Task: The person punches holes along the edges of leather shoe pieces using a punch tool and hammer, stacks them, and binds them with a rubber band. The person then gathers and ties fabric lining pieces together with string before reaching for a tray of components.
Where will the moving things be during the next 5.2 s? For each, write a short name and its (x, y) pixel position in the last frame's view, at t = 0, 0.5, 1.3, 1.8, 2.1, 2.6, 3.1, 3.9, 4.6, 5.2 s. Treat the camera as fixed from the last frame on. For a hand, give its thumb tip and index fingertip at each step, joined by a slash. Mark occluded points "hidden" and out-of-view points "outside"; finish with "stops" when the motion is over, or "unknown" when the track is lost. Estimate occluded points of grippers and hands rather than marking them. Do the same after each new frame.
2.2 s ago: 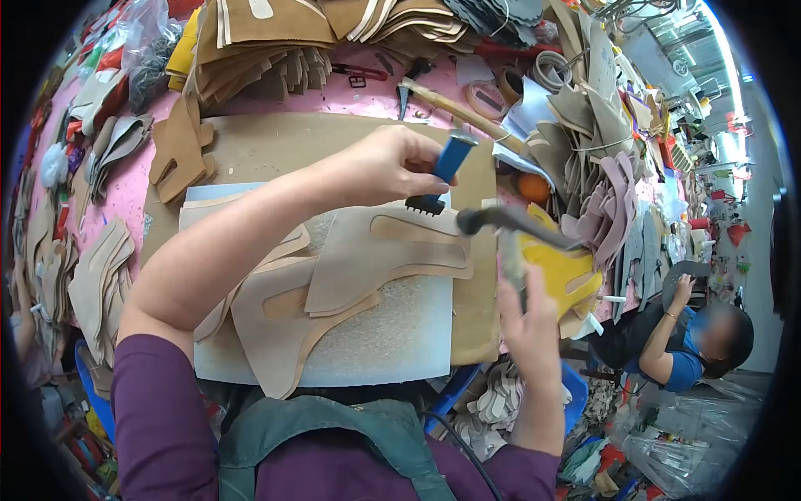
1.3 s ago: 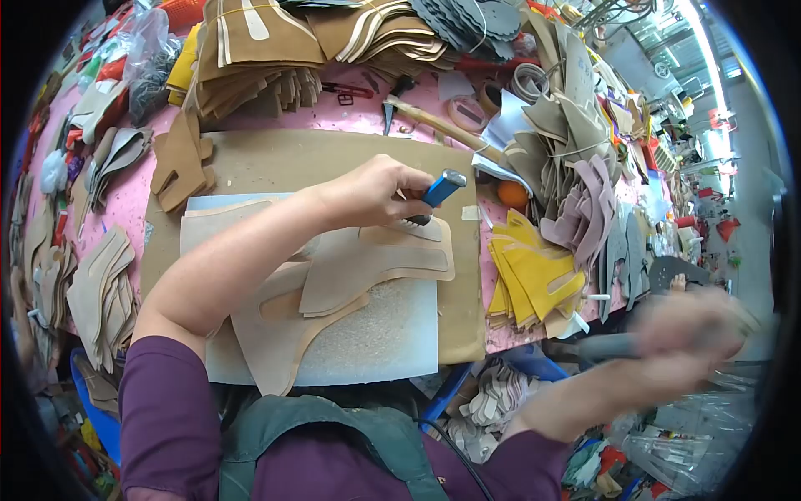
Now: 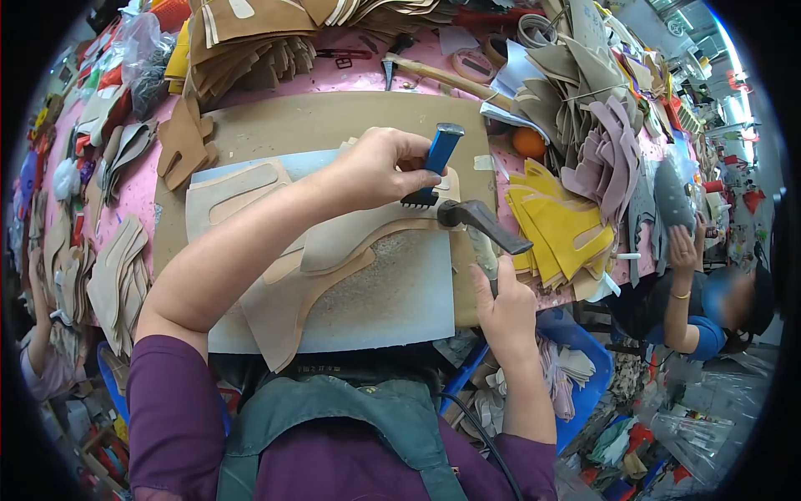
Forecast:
blue multi-prong punch: (437, 159) (442, 178) (205, 128) (220, 140) (224, 141) (223, 148) (226, 166) (234, 182) (243, 202) (273, 195)
dark-headed hammer: (483, 249) (714, 360) (441, 186) (306, 183) (291, 60) (317, 169) (329, 196) (231, 162) (293, 148) (381, 231)
left hand: (429, 180)/(434, 177) (421, 198)/(425, 191) (219, 143)/(227, 129) (221, 159)/(228, 150) (224, 167)/(229, 157) (221, 176)/(225, 165) (230, 182)/(236, 174) (233, 206)/(230, 199) (248, 223)/(253, 206) (274, 219)/(283, 203)
right hand: (472, 274)/(495, 272) (751, 338)/(724, 329) (416, 229)/(433, 228) (307, 218)/(335, 213) (328, 129)/(330, 159) (316, 206)/(342, 209) (333, 230)/(360, 227) (361, 134)/(358, 194) (307, 192)/(333, 190) (383, 272)/(407, 267)

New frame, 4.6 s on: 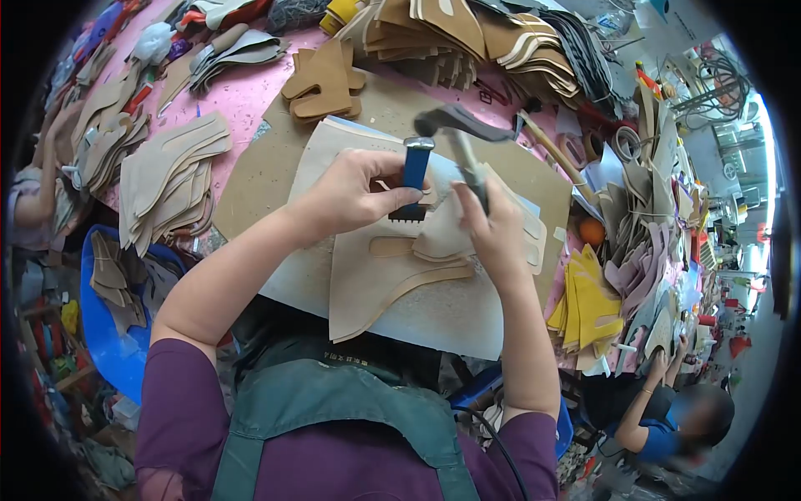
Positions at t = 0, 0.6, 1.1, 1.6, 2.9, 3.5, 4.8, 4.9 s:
blue multi-prong punch: (414, 175) (436, 184) (443, 194) (434, 196) (447, 230) (391, 200) (502, 185) (496, 177)
dark-headed hammer: (464, 155) (502, 256) (684, 339) (501, 259) (709, 440) (477, 290) (558, 201) (558, 201)
left hand: (410, 195)/(421, 184) (428, 204)/(441, 195) (426, 218)/(437, 207) (423, 218)/(430, 209) (436, 260)/(442, 246) (405, 213)/(404, 207) (474, 189)/(500, 177) (456, 193)/(488, 179)
right hand: (463, 197)/(477, 206) (493, 288)/(506, 291) (673, 345)/(655, 350) (506, 296)/(511, 303) unknown

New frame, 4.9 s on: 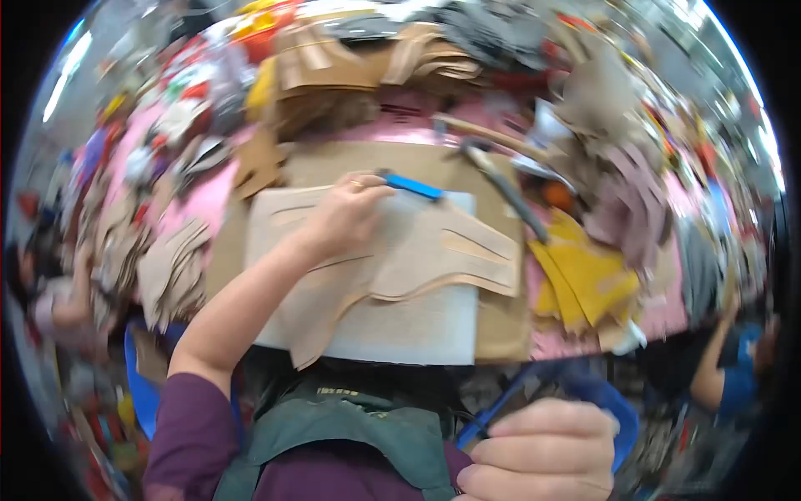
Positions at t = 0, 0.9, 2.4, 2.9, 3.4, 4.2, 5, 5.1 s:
beige slotted leather shoe pieces: (438, 254) (441, 252) (333, 302) (231, 286) (179, 264) (180, 270) hidden hidden
beige slotted leather shoe pieces: (282, 215) (291, 227) (291, 258) hidden hidden hidden hidden hidden
beige slotted leather shoe pieces: (323, 294) (323, 294) (323, 353) hidden hidden hidden hidden hidden
left hand: (367, 214)/(389, 189) (256, 211)/(241, 188) (272, 319)/(268, 287) (184, 290)/(190, 265) (142, 270)/(142, 262) unknown
right hand: outside (471, 248)/(493, 226) (322, 274)/(330, 240) (206, 258)/(203, 235) (183, 216)/(191, 207) (184, 242)/(197, 245) (138, 239)/(154, 243) (143, 245)/(159, 241)

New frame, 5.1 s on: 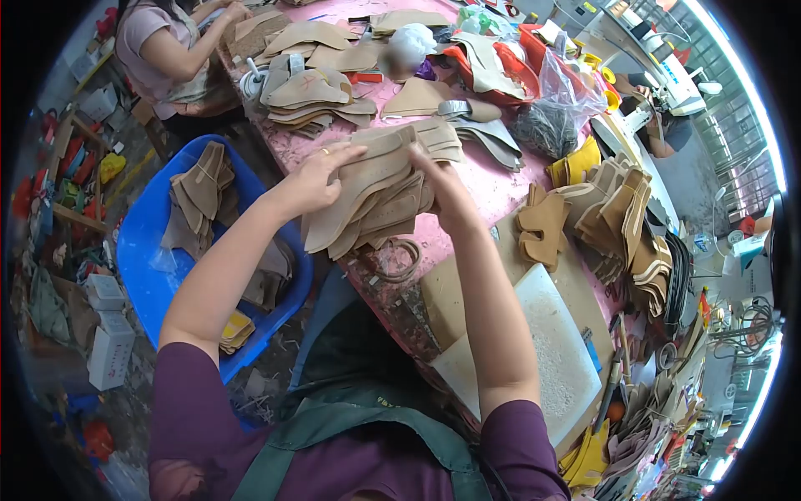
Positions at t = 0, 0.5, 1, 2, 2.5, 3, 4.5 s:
thick stack of beige leather pieces: (376, 190) (410, 132) (545, 350) (570, 327) (554, 350) (484, 349) (482, 348)
left hand: (336, 185)/(350, 140) (344, 160)/(363, 89) (517, 357)/(543, 327) (556, 357)/(574, 300) (556, 366)/(552, 315) (491, 348)/(482, 316) (477, 376)/(486, 328)
right hand: (408, 156)/(405, 160) (439, 179)/(436, 144) (566, 370)/(590, 322) (563, 360)/(596, 324) (575, 364)/(609, 325) (540, 340)/(548, 329) (509, 360)/(516, 341)

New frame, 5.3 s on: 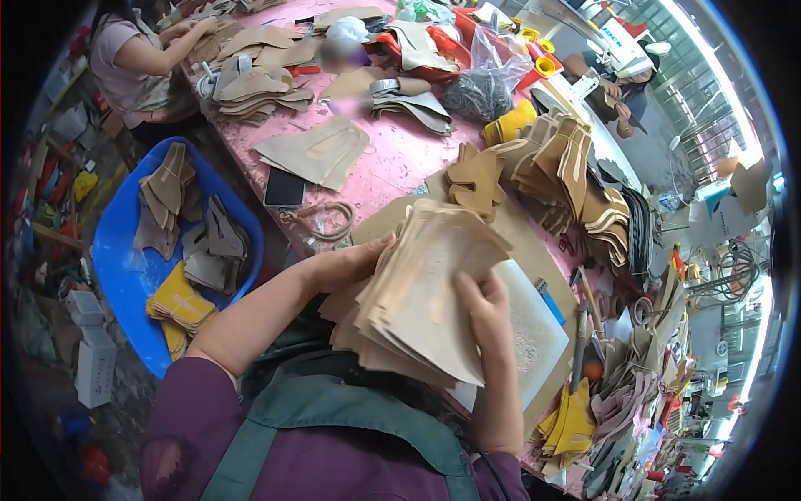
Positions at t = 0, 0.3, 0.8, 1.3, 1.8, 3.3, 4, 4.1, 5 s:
thick stack of beige leather pieces: (419, 294) (410, 289) (327, 309) (315, 302) (358, 309) (381, 260) (414, 270) (419, 271) (442, 382)
flat grey-beige leather shoe pieces: (317, 152) (317, 152) (307, 148) (314, 141) (369, 234) (348, 249) (380, 278) (382, 282) (397, 401)
left hand: (393, 246)/(409, 258) (406, 280)/(407, 264) (285, 298)/(311, 284) (267, 290)/(296, 273) (341, 236)/(366, 239) (339, 259)/(347, 242) (371, 271)/(374, 243) (377, 277)/(380, 245) (402, 397)/(427, 330)
right hand: (460, 280)/(462, 270) (460, 280)/(472, 264) (326, 178)/(328, 142) (323, 167)/(323, 152) (434, 284)/(417, 244) (598, 324)/(601, 321) (640, 332)/(640, 330) (646, 337)/(645, 336) (544, 341)/(532, 323)

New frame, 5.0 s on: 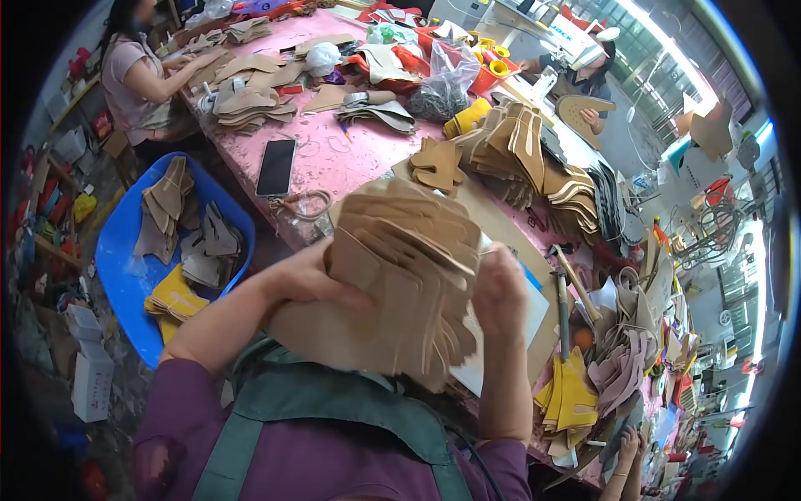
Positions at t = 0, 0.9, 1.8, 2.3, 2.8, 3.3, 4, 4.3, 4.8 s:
thick stack of beige leather pieces: (394, 282) (316, 212) (333, 226) (302, 189) (296, 161) (306, 154) stops
flat grey-beige leather shoe pieces: (357, 307) (299, 221) (296, 249) (290, 187) (287, 155) (300, 148) stops
pale rubber band: hidden hidden (344, 222) (309, 178) (304, 151) stops
cream fabric lining piece: (386, 65) (386, 65) (386, 65) (386, 65) (383, 61) (372, 35) (379, 56) (387, 46) (397, 45)
left hand: (362, 305)/(384, 252) (300, 191)/(306, 191) (304, 208)/(313, 198) (289, 146)/(289, 144) (315, 95)/(323, 95) (352, 55)/(365, 64) (364, 67)/(363, 66) (372, 54)/(370, 53) (375, 47)/(376, 53)
right hand: (495, 256)/(480, 242) (455, 257)/(474, 213) (407, 269)/(395, 260) (391, 93)/(390, 77) (402, 81)/(401, 83) (387, 55)/(385, 52) (384, 48)/(384, 53) (396, 45)/(392, 51) (426, 27)/(422, 32)

